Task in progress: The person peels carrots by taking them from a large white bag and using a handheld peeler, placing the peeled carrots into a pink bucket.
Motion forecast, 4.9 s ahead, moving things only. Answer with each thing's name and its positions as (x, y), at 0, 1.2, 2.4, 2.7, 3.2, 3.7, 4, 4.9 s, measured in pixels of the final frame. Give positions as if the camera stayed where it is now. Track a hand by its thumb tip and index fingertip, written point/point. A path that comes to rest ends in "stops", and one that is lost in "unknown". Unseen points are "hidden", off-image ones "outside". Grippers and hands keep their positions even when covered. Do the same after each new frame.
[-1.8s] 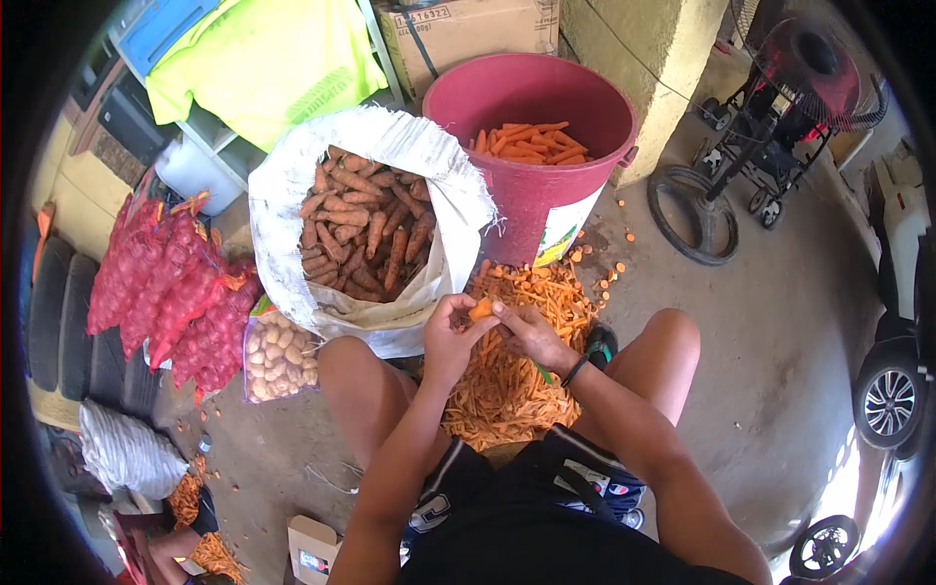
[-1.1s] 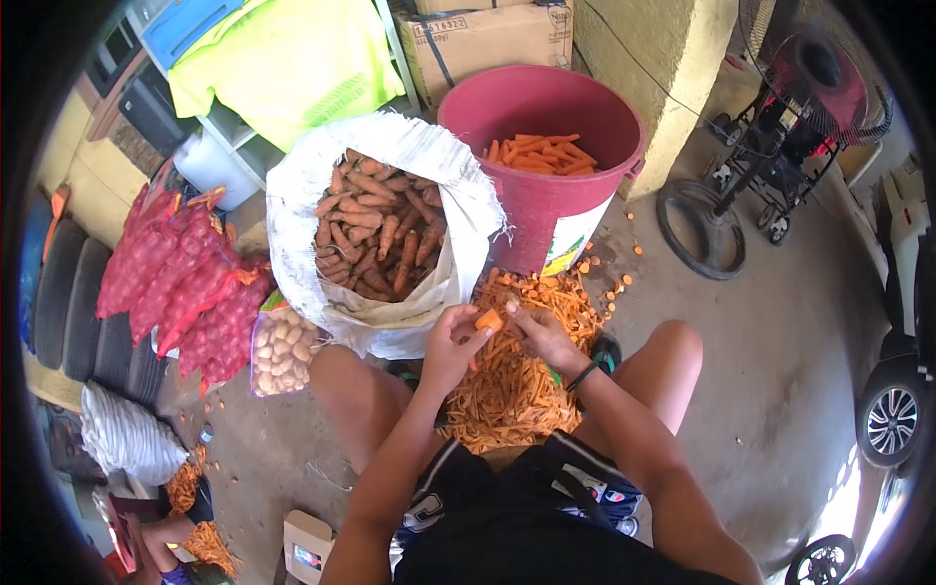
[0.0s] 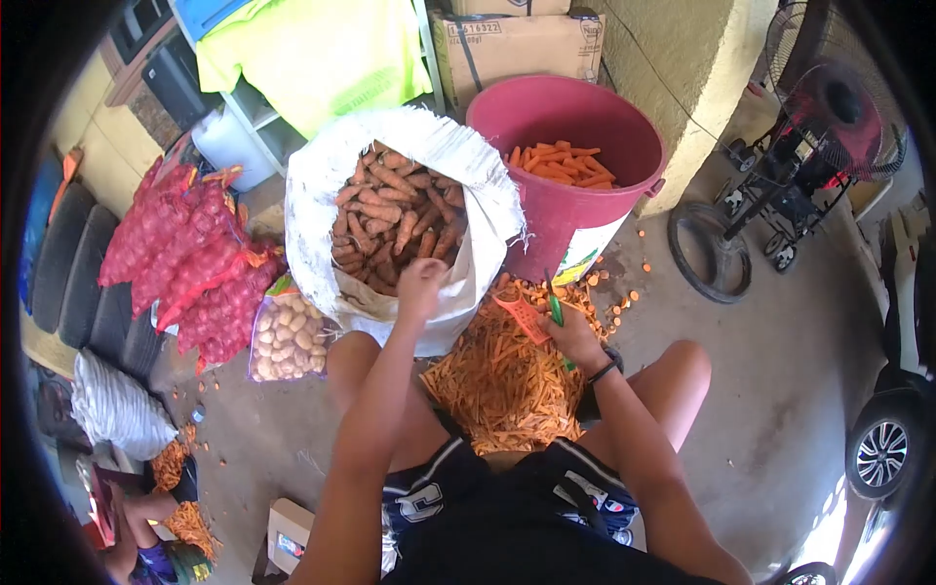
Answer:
green-handled knife: (556, 309) (513, 326) (565, 294) (554, 301) (572, 290) (557, 309) (573, 289) (558, 302)
orange-red Y-shaped peeler: (522, 317) (503, 357) (524, 309) (518, 317) (534, 304) (520, 321) (533, 303) (526, 313)
slender carrot: hidden (481, 320) (479, 349) stops
left hand: (445, 266)/(441, 264) (490, 324)/(485, 315) (479, 329)/(490, 316) (490, 329)/(498, 317) (486, 329)/(497, 317) stops
right hand: (540, 318)/(539, 315) (512, 335)/(516, 323) (531, 305)/(552, 283) (526, 312)/(546, 284) (539, 297)/(565, 277) (519, 320)/(545, 296) (532, 305)/(556, 282) (522, 314)/(550, 287)

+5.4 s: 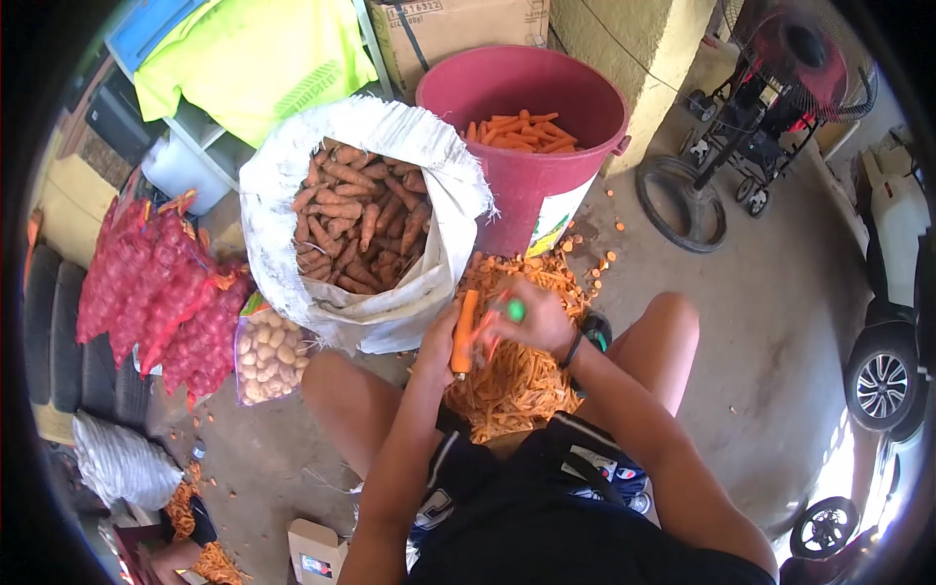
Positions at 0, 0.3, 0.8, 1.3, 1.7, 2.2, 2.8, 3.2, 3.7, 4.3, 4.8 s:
green-handled knife: (513, 310) (549, 260) (522, 303) (506, 325) (504, 329) (532, 279) (507, 301) (501, 310) (497, 318) (509, 352) (523, 349)
orange-red Y-shaped peeler: (486, 336) (512, 278) (492, 323) (487, 342) (487, 342) (500, 297) (497, 332) (494, 341) (488, 345) (513, 380) (526, 383)
slender carrot: (464, 332) (469, 339) (465, 334) (470, 342) (470, 342) (471, 351) (469, 315) (467, 315) (469, 324) (522, 184) hidden
left hand: (458, 302)/(479, 300) (461, 311)/(480, 311) (467, 305)/(481, 301) (468, 311)/(484, 311) (469, 309)/(484, 309) (471, 318)/(483, 318) (475, 313)/(480, 306) (479, 318)/(473, 314) (486, 328)/(477, 322) (459, 199)/(468, 189) (393, 321)/(381, 303)
right hand: (491, 318)/(509, 280) (516, 270)/(544, 248) (492, 318)/(515, 288) (482, 338)/(500, 299) (486, 332)/(502, 293) (508, 288)/(529, 262) (508, 308)/(509, 298) (499, 317)/(506, 310) (494, 323)/(502, 316) (507, 363)/(520, 358) (520, 365)/(528, 353)

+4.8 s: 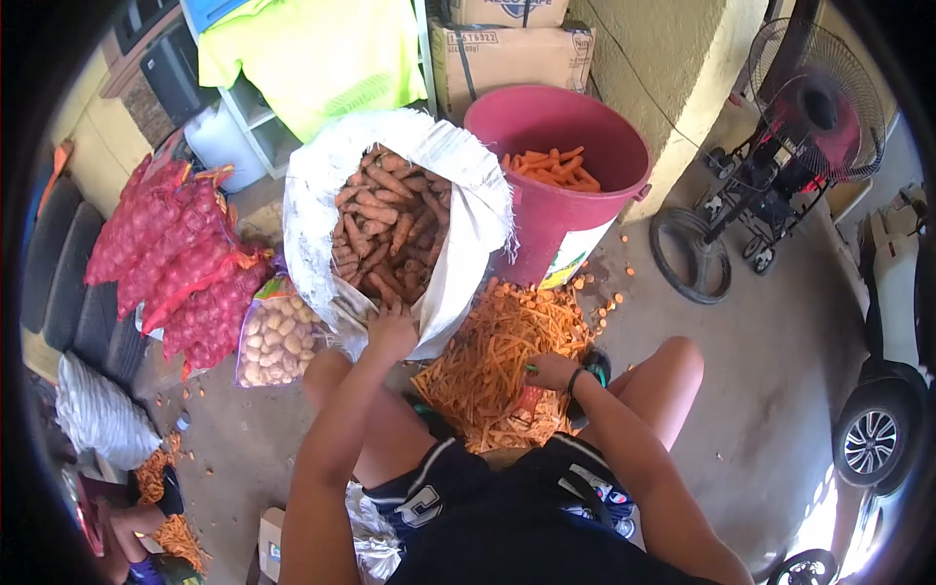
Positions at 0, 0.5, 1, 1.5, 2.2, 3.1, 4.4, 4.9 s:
green-handled knife: (529, 369) (550, 324) (553, 345) (540, 342) (512, 320) stops
orange-red Y-shaped peeler: (528, 401) (542, 361) (546, 375) (532, 374) (504, 351) (507, 348) (486, 350) (486, 350)
thick tapered carrot: hidden hidden hidden hidden (411, 281) (492, 319) (471, 332) (469, 331)
left hand: (413, 323)/(403, 305) (398, 306)/(383, 285) (371, 304)/(383, 282) (370, 312)/(381, 270) (404, 287)/(408, 271) (495, 326)/(490, 317) (469, 304)/(483, 300) (469, 306)/(487, 304)
right hand: (525, 383)/(533, 373) (543, 338)/(548, 325) (548, 356)/(553, 343) (533, 352)/(535, 338) (507, 331)/(513, 321) (508, 324)/(513, 318) (496, 340)/(502, 309) (502, 330)/(510, 298)

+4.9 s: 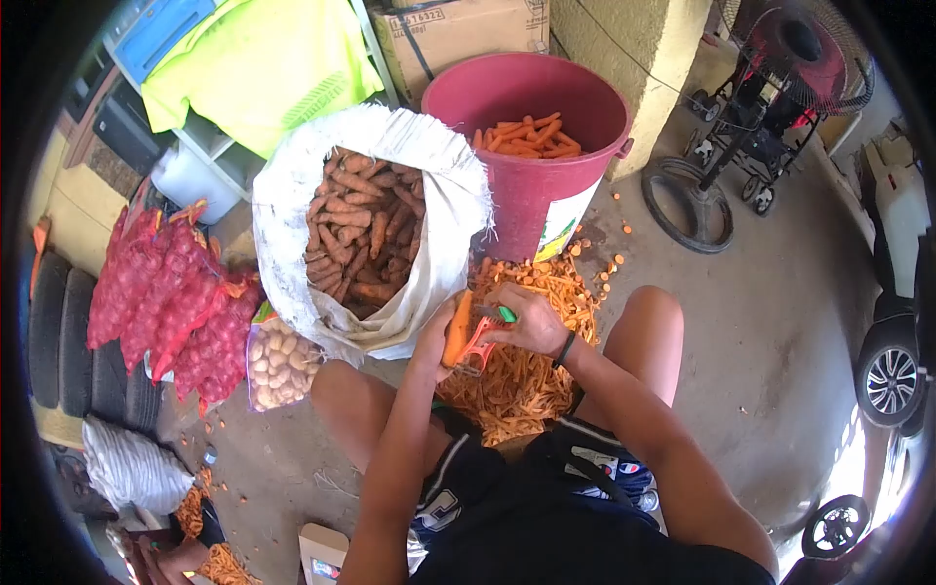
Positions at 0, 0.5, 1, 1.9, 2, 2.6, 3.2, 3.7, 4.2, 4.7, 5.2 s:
green-handled knife: (502, 313) (508, 299) (519, 292) (528, 281) (551, 258) (521, 299) (528, 282) (548, 259) (549, 261) (553, 263) (526, 289)
orange-red Y-shaped peeler: (477, 348) (483, 334) (491, 319) (498, 306) (507, 280) (490, 330) (498, 306) (506, 282) (508, 285) (510, 282) (492, 316)
right hand: (490, 324)/(494, 289) (491, 321)/(497, 287) (496, 315)/(506, 280) (502, 303)/(510, 269) (519, 279)/(532, 250) (497, 316)/(505, 284) (502, 302)/(513, 271) (516, 277)/(532, 251) (516, 282)/(534, 254) (515, 282)/(532, 257) (498, 312)/(510, 278)

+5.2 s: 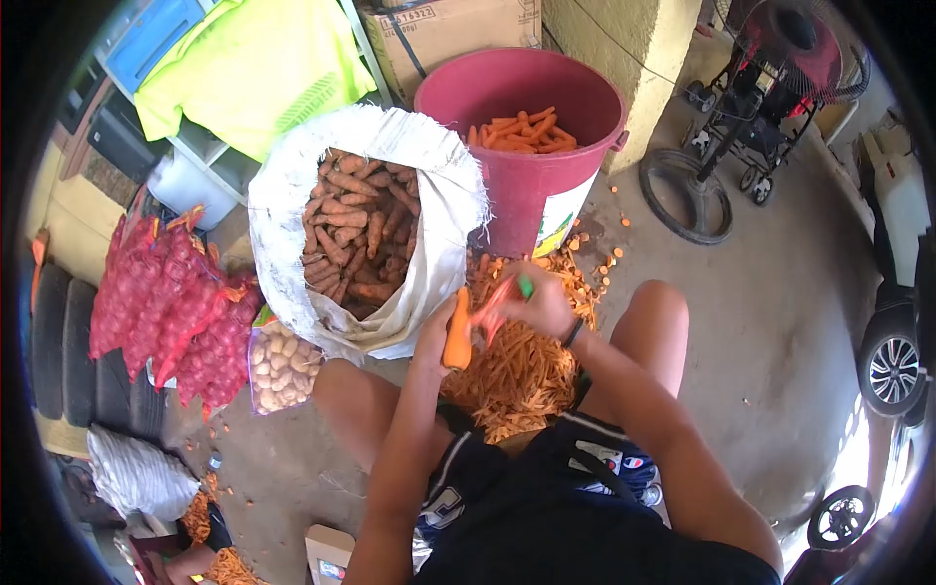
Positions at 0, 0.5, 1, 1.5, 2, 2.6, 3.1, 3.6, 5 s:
green-handled knife: (524, 285) (515, 294) (536, 267) (523, 304) (499, 321) hidden hidden (526, 326) (510, 299)
orange-red Y-shaped peeler: (490, 313) (488, 329) (507, 298) (517, 334) (492, 346) (512, 355) (533, 365) (528, 358) (501, 326)
thick tapered carrot: (458, 331) (467, 343) (475, 354) (458, 346) (472, 320) (489, 324) (488, 218) hidden hidden
small stubby carrot: (371, 291) (371, 291) (371, 291) (371, 291) (371, 291) (371, 291) (371, 291) hidden (482, 306)
left hand: (458, 296)/(476, 297) (465, 304)/(482, 307) (478, 318)/(489, 327) (447, 310)/(467, 323) (494, 325)/(485, 312) (501, 333)/(494, 323) (467, 206)/(494, 218) (383, 301)/(391, 285) (486, 306)/(484, 301)
right hand: (495, 309)/(507, 274) (497, 315)/(504, 276) (515, 289)/(531, 267) (520, 316)/(523, 303) (499, 325)/(503, 315) (515, 328)/(521, 327) (525, 351)/(533, 338) (524, 342)/(524, 325) (503, 309)/(506, 296)

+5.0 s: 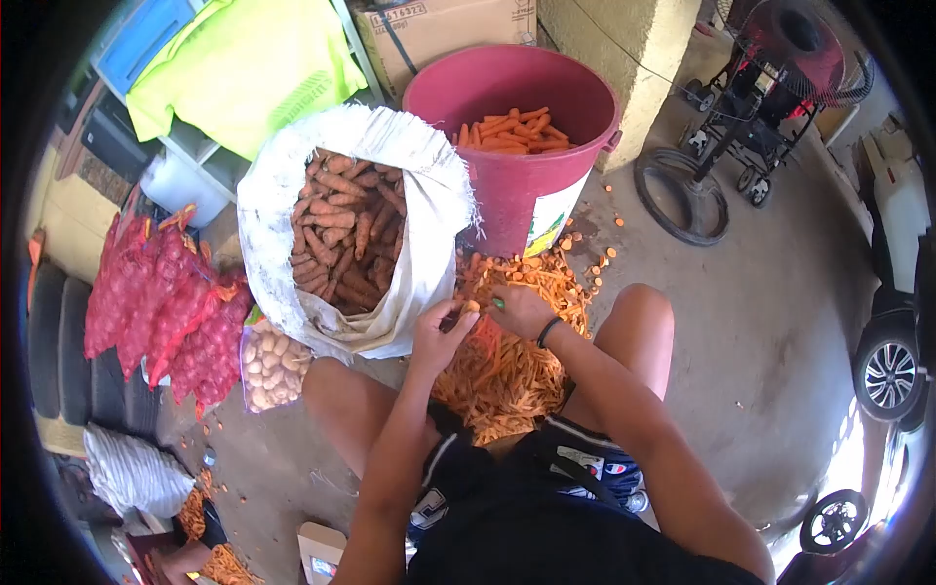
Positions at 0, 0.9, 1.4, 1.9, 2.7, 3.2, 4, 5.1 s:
green-handled knife: (496, 303) (489, 306) (512, 279) (528, 265) (522, 272) (496, 312) (498, 299) (493, 310)
orange-red Y-shaped peeler: (487, 331) (462, 343) (482, 303) (491, 285) (487, 296) (470, 343) (473, 326) (467, 344)
small stubby carrot: (465, 312) (454, 331) (453, 345) (453, 338) (454, 339) (455, 334) (454, 341) (457, 333)
left hand: (470, 311)/(469, 305) (447, 304)/(458, 297) (451, 313)/(464, 310) (450, 311)/(461, 305) (450, 310)/(466, 311) (453, 310)/(469, 307) (451, 316)/(466, 320) (451, 307)/(467, 303)
right hand: (488, 313)/(492, 300) (477, 326)/(476, 296) (489, 301)/(499, 270) (499, 292)/(512, 267) (495, 292)/(508, 265) (478, 332)/(483, 303) (481, 314)/(492, 285) (476, 334)/(480, 303)

